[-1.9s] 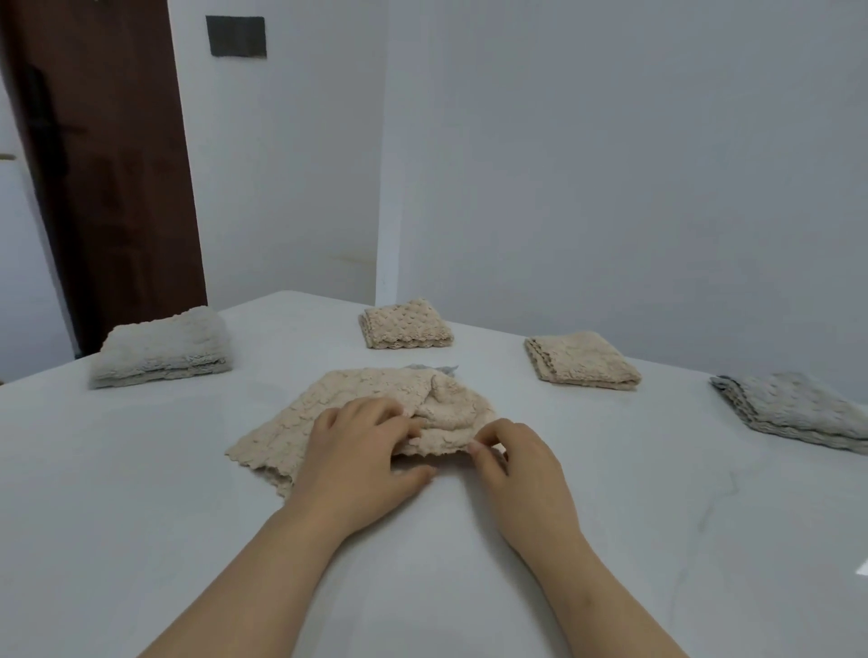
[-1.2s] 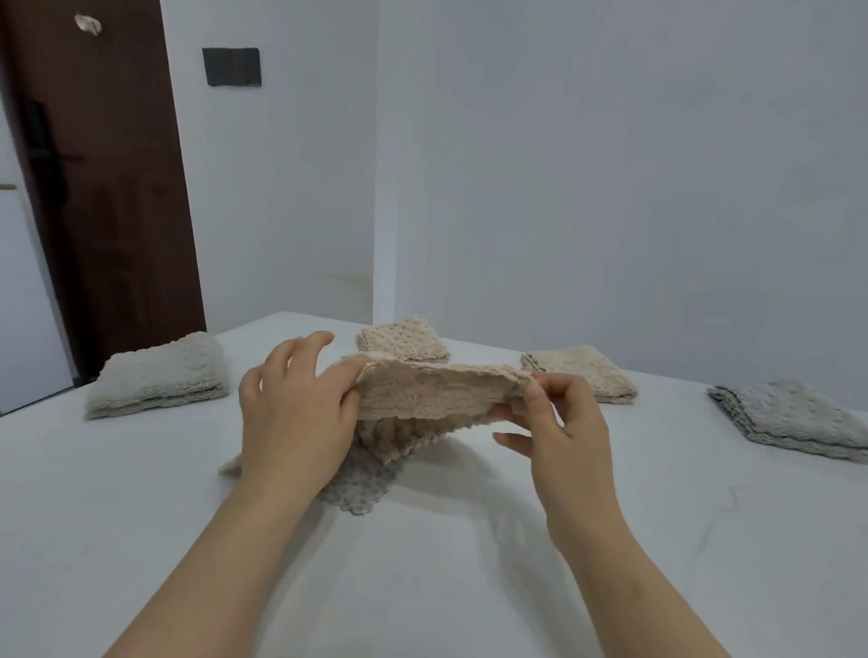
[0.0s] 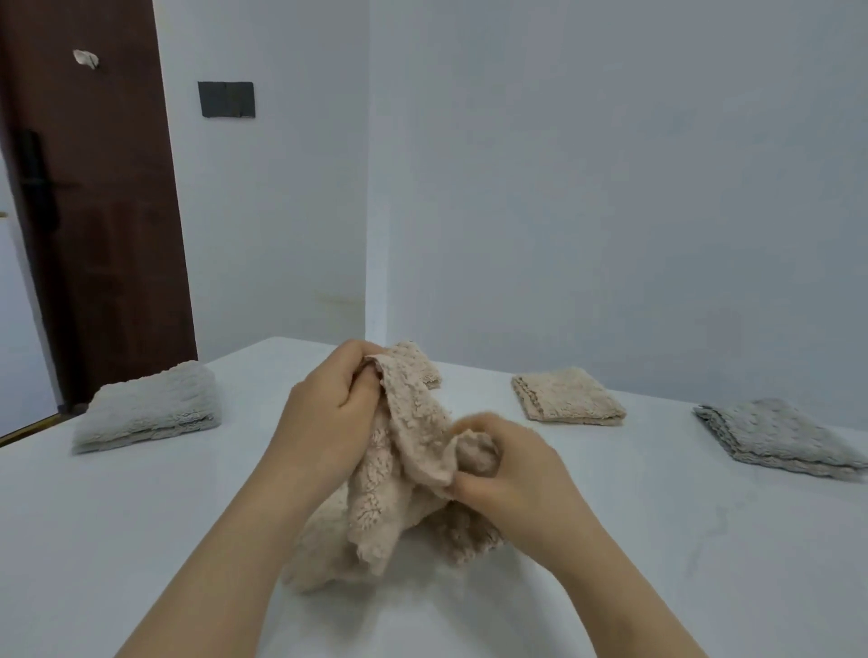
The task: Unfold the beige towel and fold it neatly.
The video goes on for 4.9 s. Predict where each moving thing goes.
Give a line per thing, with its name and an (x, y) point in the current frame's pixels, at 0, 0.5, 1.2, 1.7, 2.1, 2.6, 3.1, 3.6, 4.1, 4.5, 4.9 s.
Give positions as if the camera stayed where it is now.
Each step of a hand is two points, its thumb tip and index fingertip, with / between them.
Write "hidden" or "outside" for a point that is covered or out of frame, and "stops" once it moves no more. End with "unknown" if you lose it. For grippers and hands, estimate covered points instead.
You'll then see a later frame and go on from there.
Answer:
beige textured towel: (400, 468) (436, 455) (497, 576) (489, 586) (486, 596) outside outside (480, 609) outside outside outside
left hand: (372, 357)/(404, 370) (354, 391)/(367, 387) (398, 456)/(385, 431) (364, 462)/(378, 438) (462, 542)/(440, 484) outside outside outside outside outside outside
right hand: (427, 473)/(441, 439) (554, 379)/(549, 383) (583, 426)/(591, 433) (582, 471)/(573, 432) (525, 551)/(519, 508) outside outside outside outside outside outside

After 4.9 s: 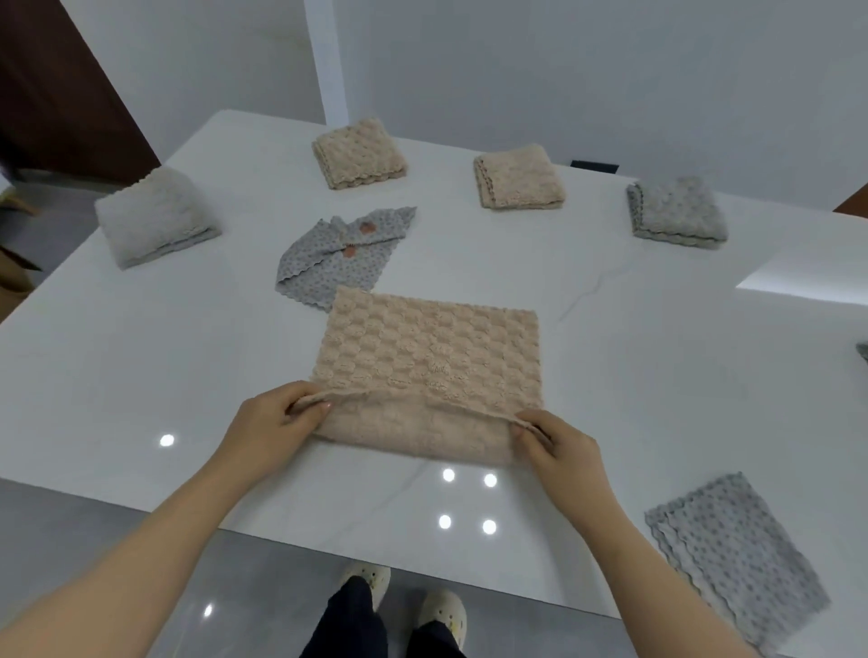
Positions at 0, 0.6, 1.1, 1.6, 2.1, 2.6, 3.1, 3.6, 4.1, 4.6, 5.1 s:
beige textured towel: (429, 380) (432, 397) (435, 386) (433, 387) (433, 388) (435, 380) (432, 378) (438, 383) (446, 387) (401, 365) (394, 377)
left hand: (328, 403)/(337, 404) (338, 367)/(308, 381) (355, 310)/(332, 325) (355, 311)/(344, 322) (353, 305)/(327, 313) (324, 372)/(307, 387) (319, 384)/(304, 380) (445, 406)/(437, 361) (446, 407)/(440, 371) (350, 338)/(372, 354) (343, 369)/(324, 381)
right hand: (516, 427)/(505, 427) (514, 412)/(514, 414) (533, 339)/(524, 339) (531, 331)/(523, 336) (533, 341)/(559, 349) (527, 413)/(538, 429) (528, 411)/(545, 422) (530, 428)/(548, 446) (529, 417)/(541, 429) (376, 367)/(373, 348) (418, 376)/(408, 365)

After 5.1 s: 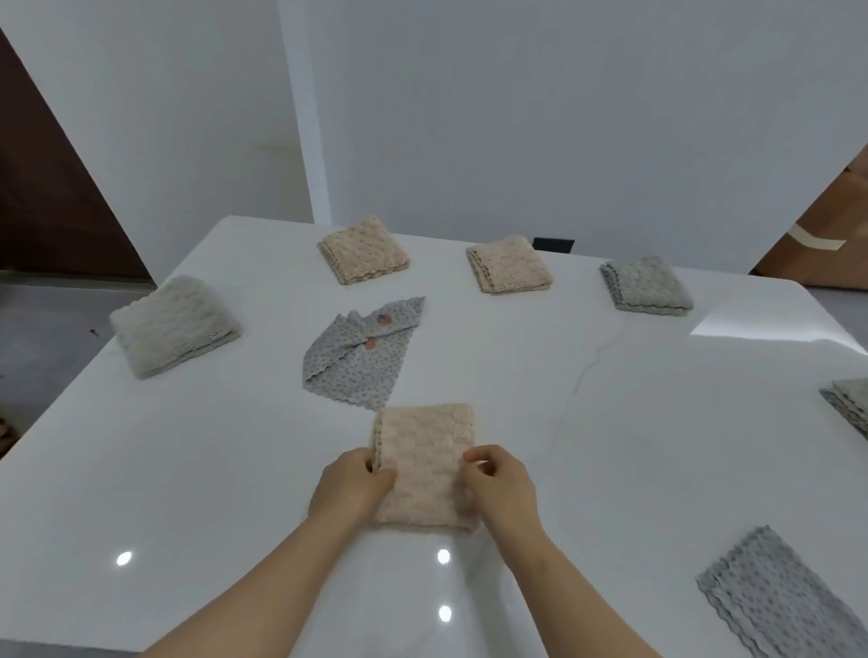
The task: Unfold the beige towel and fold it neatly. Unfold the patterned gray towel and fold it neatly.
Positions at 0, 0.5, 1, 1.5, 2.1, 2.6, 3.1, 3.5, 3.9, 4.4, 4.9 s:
beige textured towel: (426, 464) (445, 487) (540, 575) (555, 596) (586, 564) stops
gray dotted towel with orange motifs: (359, 353) (359, 353) (359, 353) (359, 353) (359, 353) (364, 354) (365, 367) (347, 383) (351, 410) (333, 424) (350, 439)
left hand: (388, 465)/(376, 481) (415, 493)/(400, 487) (516, 588)/(509, 590) (521, 615)/(521, 610) (391, 462)/(392, 453) (315, 418)/(325, 403) (338, 395)/(352, 384) (319, 435)/(325, 423) (321, 400)/(310, 370) (253, 420)/(246, 423) (281, 429)/(305, 403)
right hand: (468, 465)/(458, 455) (481, 505)/(491, 484) (612, 627)/(616, 601) (650, 644)/(650, 603) (475, 481)/(474, 452) (393, 437)/(396, 417) (367, 434)/(365, 391) (380, 440)/(377, 418) (366, 455)/(367, 426) (363, 446)/(378, 454) (364, 444)/(377, 434)

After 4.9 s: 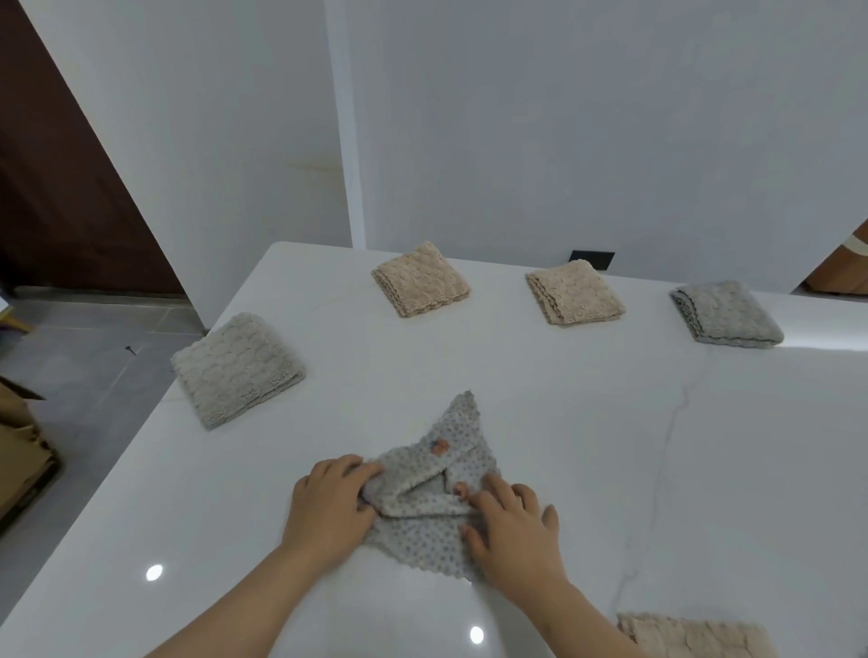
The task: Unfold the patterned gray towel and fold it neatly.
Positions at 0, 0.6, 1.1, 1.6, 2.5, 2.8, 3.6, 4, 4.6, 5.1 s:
gray dotted towel with orange motifs: (429, 495) (441, 504) (416, 495) (423, 490) (426, 472) (424, 474) (426, 454) (426, 458) (424, 482) (427, 471)
left hand: (364, 492)/(383, 458) (433, 487)/(433, 456) (375, 479)/(388, 444) (432, 485)/(420, 437) (384, 496)/(391, 476) (367, 588)/(373, 528) (345, 494)/(348, 498) (341, 468)/(344, 470) (351, 469)/(349, 478) (359, 425)/(358, 435)
right hand: (465, 518)/(464, 495) (468, 517)/(475, 511) (462, 515)/(467, 498) (466, 505)/(480, 462) (484, 515)/(479, 490) (482, 585)/(487, 544) (516, 516)/(514, 527) (504, 526)/(505, 509) (513, 492)/(515, 511) (518, 442)/(511, 456)

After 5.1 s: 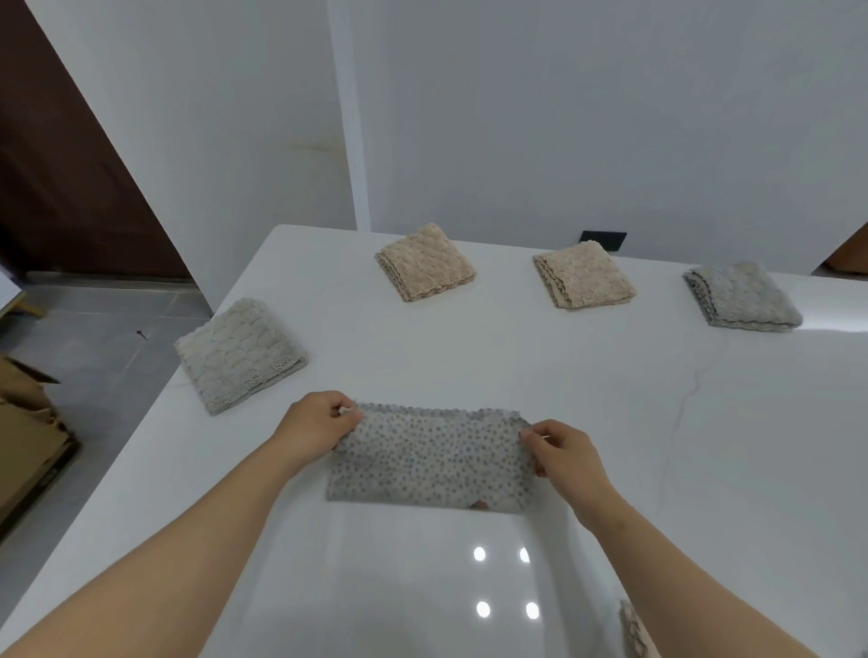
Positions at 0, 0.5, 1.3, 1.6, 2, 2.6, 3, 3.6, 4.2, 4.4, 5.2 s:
gray dotted towel with orange motifs: (430, 457) (429, 447) (432, 458) (439, 468) (441, 470) (435, 463) (402, 464) (383, 466) (380, 471) (379, 470) (390, 523)
left hand: (360, 412)/(359, 422) (359, 393)/(361, 404) (412, 475)/(398, 415) (428, 495)/(411, 421) (437, 505)/(414, 425) (435, 473)/(457, 472) (399, 417)/(403, 435) (358, 476)/(369, 457) (365, 491)/(367, 469) (364, 466)/(364, 438) (377, 534)/(368, 461)
right hand: (522, 429)/(515, 444) (519, 413)/(512, 425) (504, 466)/(525, 481) (490, 463)/(544, 459) (491, 490)/(554, 455) (498, 463)/(517, 466) (422, 441)/(424, 459) (435, 479)/(443, 493) (427, 488)/(431, 494) (404, 480)/(407, 439) (424, 541)/(420, 523)

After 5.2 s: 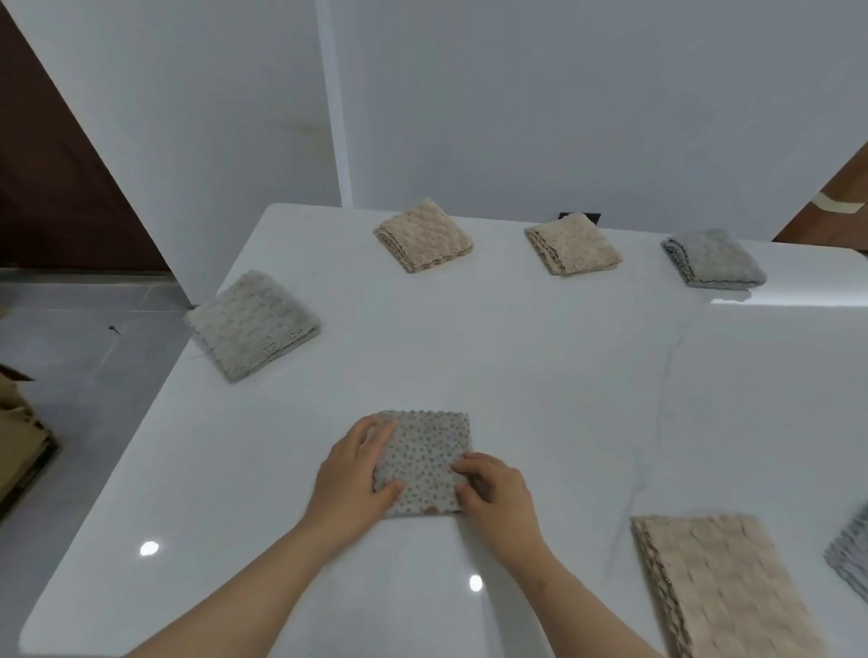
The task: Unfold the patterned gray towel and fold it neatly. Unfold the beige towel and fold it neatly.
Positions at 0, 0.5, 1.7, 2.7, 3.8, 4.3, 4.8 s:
beige textured towel: (726, 590) (726, 590) (726, 590) (726, 590) (726, 590) (662, 569) (619, 533)
gray dotted towel with orange motifs: (423, 463) (436, 493) (430, 548) (421, 512) stops
left hand: (411, 474)/(394, 412) (394, 550)/(388, 501) (370, 551)/(366, 535) (381, 524)/(370, 533) (607, 550)/(604, 545) (685, 586)/(647, 560) (626, 543)/(621, 529)
right hand: (454, 479)/(447, 465) (491, 567)/(490, 514) (473, 582)/(482, 545) (460, 536)/(464, 502) (700, 536)/(683, 521) (803, 604)/(787, 564) (733, 560)/(721, 530)

